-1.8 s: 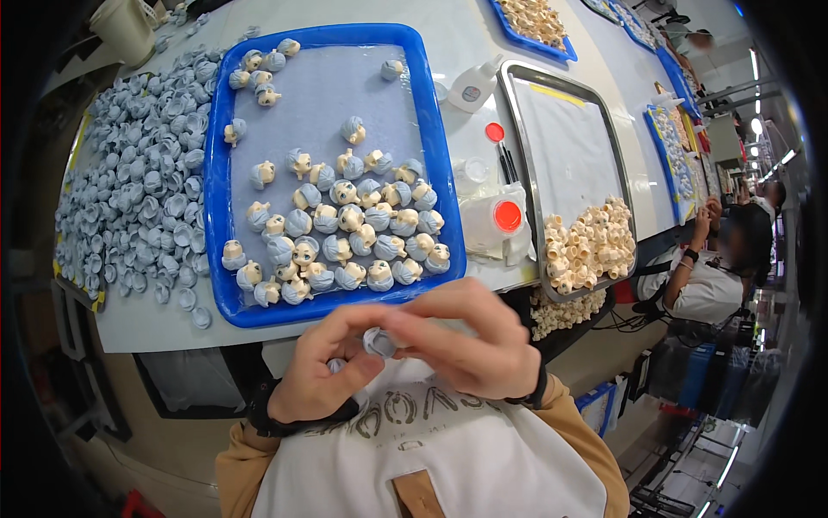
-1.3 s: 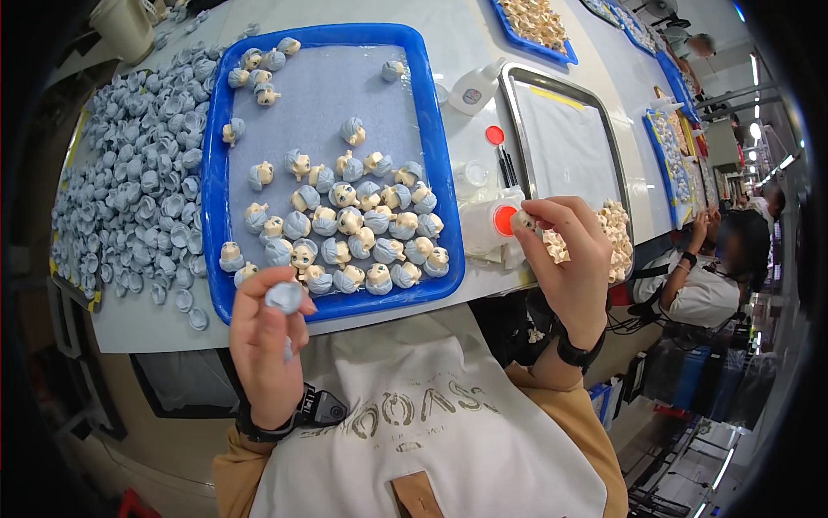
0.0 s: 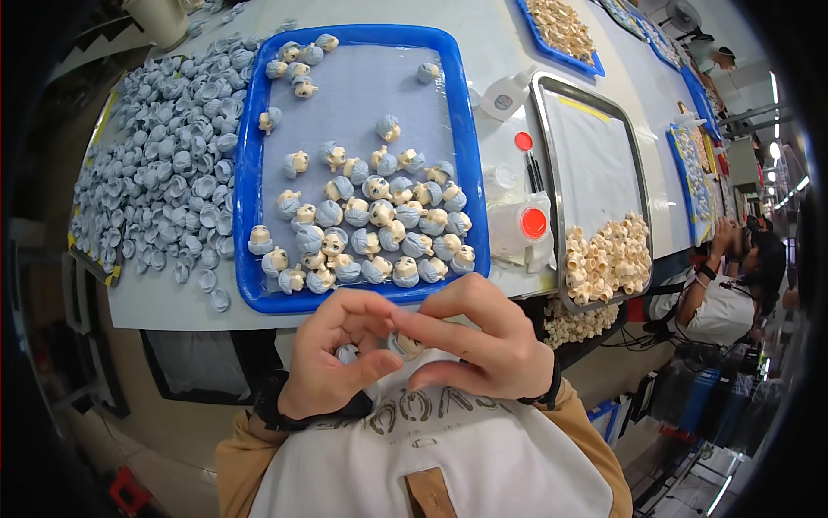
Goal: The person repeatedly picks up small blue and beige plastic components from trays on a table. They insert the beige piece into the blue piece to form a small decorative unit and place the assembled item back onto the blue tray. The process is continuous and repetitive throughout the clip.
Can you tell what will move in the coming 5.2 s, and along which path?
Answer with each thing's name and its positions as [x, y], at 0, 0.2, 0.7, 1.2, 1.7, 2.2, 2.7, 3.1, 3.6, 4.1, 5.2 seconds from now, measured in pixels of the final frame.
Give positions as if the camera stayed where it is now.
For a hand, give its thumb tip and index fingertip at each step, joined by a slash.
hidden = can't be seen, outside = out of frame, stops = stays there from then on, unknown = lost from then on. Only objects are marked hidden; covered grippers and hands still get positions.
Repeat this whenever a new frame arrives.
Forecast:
blue plastic hair shell: [395, 343] [393, 340] [239, 290] [263, 278] stops
beige doll head piece: [409, 344] [407, 343] [248, 288] [268, 281] stops
blue plastic hair shell: [347, 354] [349, 354] [210, 336] [236, 329] [355, 337] [382, 347] [385, 337] [390, 337] [395, 328] [404, 348] [386, 368]
beige doll head piece: hidden hidden hidden hidden hidden [396, 345] [566, 242] [541, 228] [542, 266] [422, 347] hidden
left hand: [402, 360]/[386, 291] [399, 355]/[380, 272] [250, 305]/[217, 265] [254, 352]/[226, 290] [368, 357]/[392, 320] [377, 353]/[403, 311] [378, 352]/[398, 311] [381, 359]/[393, 312] [391, 352]/[390, 300] [399, 371]/[402, 327] [374, 373]/[376, 290]
right hand: [417, 376]/[408, 321] [396, 366]/[400, 315] [511, 318]/[534, 257] [634, 214]/[638, 209] [527, 337]/[528, 308] [405, 346]/[417, 324] [563, 251]/[577, 226] [547, 233]/[547, 213] [533, 275]/[552, 251] [437, 353]/[424, 334] [378, 385]/[367, 340]

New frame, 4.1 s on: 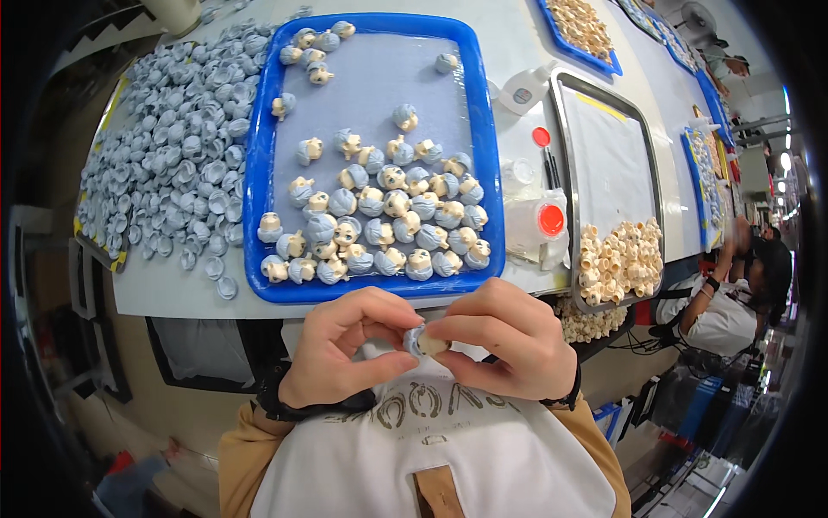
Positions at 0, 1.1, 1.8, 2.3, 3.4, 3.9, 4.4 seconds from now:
blue plastic hair shell: [414, 342] [393, 363] [286, 216] stops
beige doll head piece: [432, 342] hidden [292, 216] stops
blue plastic hair shell: hidden hidden hidden hidden hidden [154, 304] [322, 304]
left hand: [409, 366]/[414, 321] [384, 367]/[388, 282] [264, 302]/[215, 242] [222, 268]/[178, 238] [196, 253]/[192, 260] [141, 276]/[150, 292] [304, 251]/[335, 310]
right hand: [448, 348]/[436, 329] [387, 379]/[377, 333] outside outside/[599, 512] [659, 231]/[662, 219] [672, 210]/[673, 202] [465, 352]/[459, 320]

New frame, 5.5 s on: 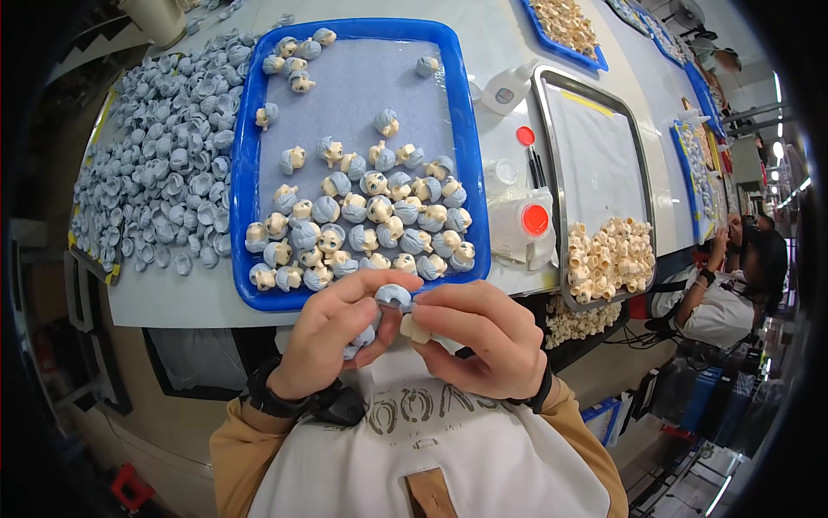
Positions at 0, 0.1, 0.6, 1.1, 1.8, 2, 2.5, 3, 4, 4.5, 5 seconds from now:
blue plastic hair shell: [393, 297] [400, 305] [395, 314] [408, 331] [368, 312] [369, 307] [398, 323] [391, 327] [250, 221] [271, 172] [271, 172]
beige doll head piece: [415, 328] [421, 322] [413, 326] [425, 336] [545, 227] [546, 228] [425, 334] [406, 330] [257, 214] [273, 178] [273, 178]
blue plastic hair shell: [364, 335] [369, 340] [364, 315] [370, 323] [333, 310] [331, 307] [354, 315] [359, 321] [358, 333] [358, 340] [397, 324]
blue plastic hair shell: [351, 350] [351, 346] [353, 330] [365, 338] [322, 325] [321, 324] [347, 330] [346, 336] hidden hidden [373, 323]
left hand: [374, 292]/[411, 288] [386, 303]/[412, 297] [398, 331]/[403, 297] [408, 350]/[411, 310] [351, 324]/[365, 288] [356, 318]/[362, 278] [395, 339]/[392, 300] [390, 329]/[393, 287] [252, 239]/[240, 222] [370, 360]/[386, 330] [410, 351]/[420, 322]
right hand: [423, 334]/[422, 308] [425, 330]/[428, 305] [419, 341]/[415, 306] [441, 347]/[430, 333] [551, 233]/[555, 216] [552, 238]/[561, 222] [440, 350]/[439, 323] [394, 350]/[400, 303] [535, 297]/[560, 242] [588, 235]/[586, 215] [584, 224]/[576, 209]

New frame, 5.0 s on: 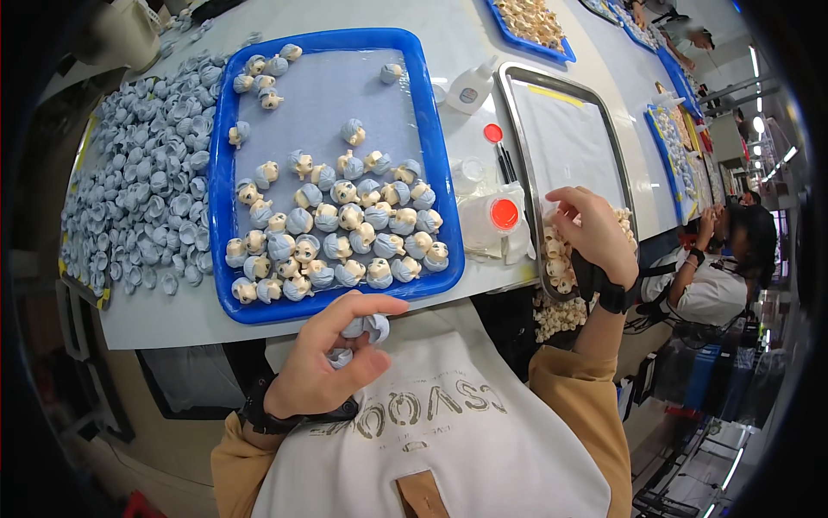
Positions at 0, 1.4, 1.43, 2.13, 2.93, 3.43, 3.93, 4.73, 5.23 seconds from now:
blue plastic hair shell: [375, 328] [393, 358] [390, 357] [387, 345] [387, 342] [378, 333] [288, 304] [232, 211] [232, 211]
beige doll head piece: hidden [502, 283] [518, 250] [518, 218] [400, 347] [392, 335] [301, 298] [230, 201] [230, 201]
blue plastic hair shell: [352, 328] [360, 353] [359, 352] [350, 335] [351, 344] [351, 338] [250, 321] [378, 363] [385, 342]
beige doll head piece: hidden hidden hidden hidden hidden hidden hidden [510, 337] [405, 335]
blue plastic hair shell: [339, 357] [349, 368] [349, 367] [340, 359] [343, 358] [296, 351] [251, 342] [346, 370] hidden
left hand: [390, 353]/[398, 324] [395, 382]/[401, 341] [393, 382]/[400, 341] [389, 367]/[383, 321] [398, 361]/[396, 315] [382, 334]/[382, 289] [301, 319]/[283, 293] [398, 386]/[409, 347] [380, 339]/[404, 323]
right hand: [561, 215]/[552, 200] [496, 298]/[503, 253] [510, 277]/[517, 234] [522, 225]/[526, 207] [416, 363]/[404, 332] [387, 358]/[390, 314] [466, 344]/[478, 273] [507, 338]/[513, 310] [410, 342]/[393, 304]

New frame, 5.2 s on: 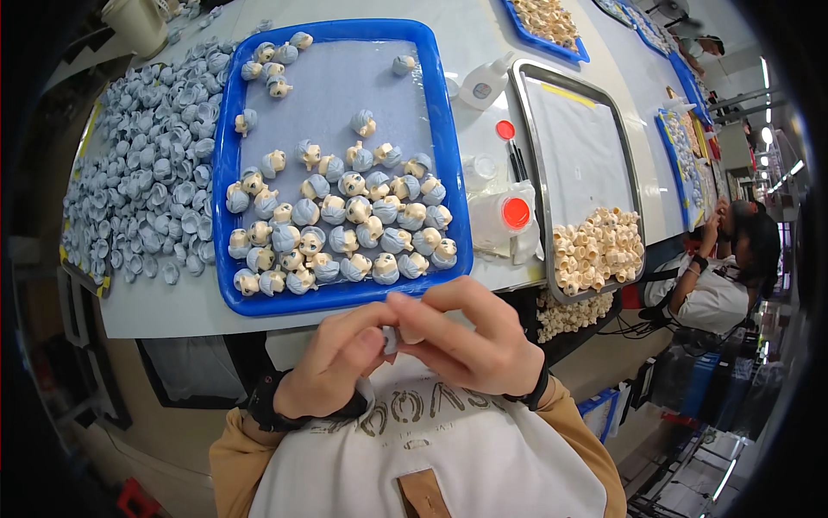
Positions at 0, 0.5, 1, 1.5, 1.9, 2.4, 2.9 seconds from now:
blue plastic hair shell: [389, 339] [396, 330] [385, 338] [381, 312] [382, 320] [393, 324] [384, 333]
beige doll head piece: [410, 333] [539, 259] [528, 215] [525, 217] [527, 220] [436, 327] [403, 336]
left hand: [384, 336]/[409, 320] [394, 347]/[402, 306] [380, 355]/[384, 309] [381, 338]/[382, 286] [378, 342]/[372, 298] [388, 347]/[385, 299] [388, 348]/[370, 273]
right hand: [414, 340]/[399, 300] [534, 268]/[544, 237] [527, 217]/[531, 200] [528, 227]/[530, 203] [530, 232]/[536, 210] [446, 337]/[447, 306] [394, 369]/[396, 313]

